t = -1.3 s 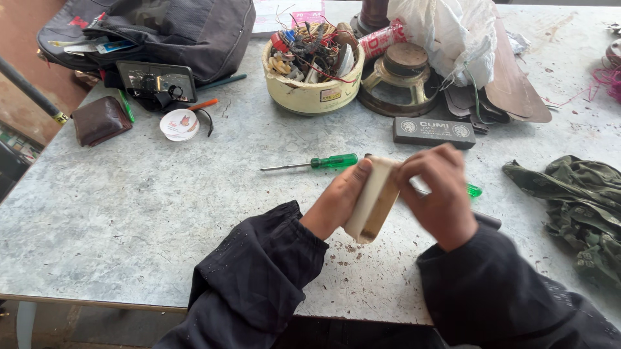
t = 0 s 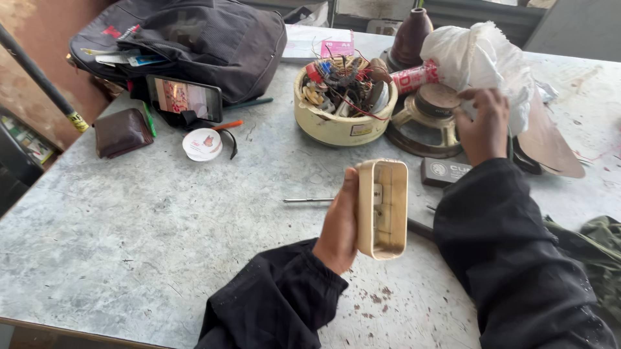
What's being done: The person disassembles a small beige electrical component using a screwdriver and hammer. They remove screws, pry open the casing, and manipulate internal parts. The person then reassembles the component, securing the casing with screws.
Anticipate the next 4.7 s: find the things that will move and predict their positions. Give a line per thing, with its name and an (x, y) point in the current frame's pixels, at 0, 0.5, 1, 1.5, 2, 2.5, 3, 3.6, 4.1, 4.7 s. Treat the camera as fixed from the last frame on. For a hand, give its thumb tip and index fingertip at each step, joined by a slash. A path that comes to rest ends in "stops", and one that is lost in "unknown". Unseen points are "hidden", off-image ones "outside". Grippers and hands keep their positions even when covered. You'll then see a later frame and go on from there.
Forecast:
beige plastic switch box: (382, 209) (393, 223) (400, 225) (399, 226) (395, 222) (430, 260) (434, 270) (425, 258) (386, 209) (393, 252)
claw hammer with black handle: (425, 231) (425, 231) (425, 231) (425, 231) (477, 247) (505, 263) (505, 263) (505, 263) (471, 246) (495, 219)
left hand: (346, 174)/(377, 177) (358, 181)/(400, 188) (379, 189)/(396, 188) (381, 194)/(407, 190) (384, 189)/(394, 187) (426, 234)/(421, 219) (438, 244)/(434, 224) (439, 254)/(414, 209) (381, 191)/(372, 177) (404, 232)/(399, 222)
right hand: (457, 109)/(461, 97) (451, 254)/(448, 238) (431, 262)/(432, 237) (431, 247)/(427, 222) (448, 242)/(444, 220) (441, 264)/(444, 252) (437, 272)/(444, 259) (450, 262)/(452, 252) (444, 247)/(444, 221) (485, 227)/(484, 203)

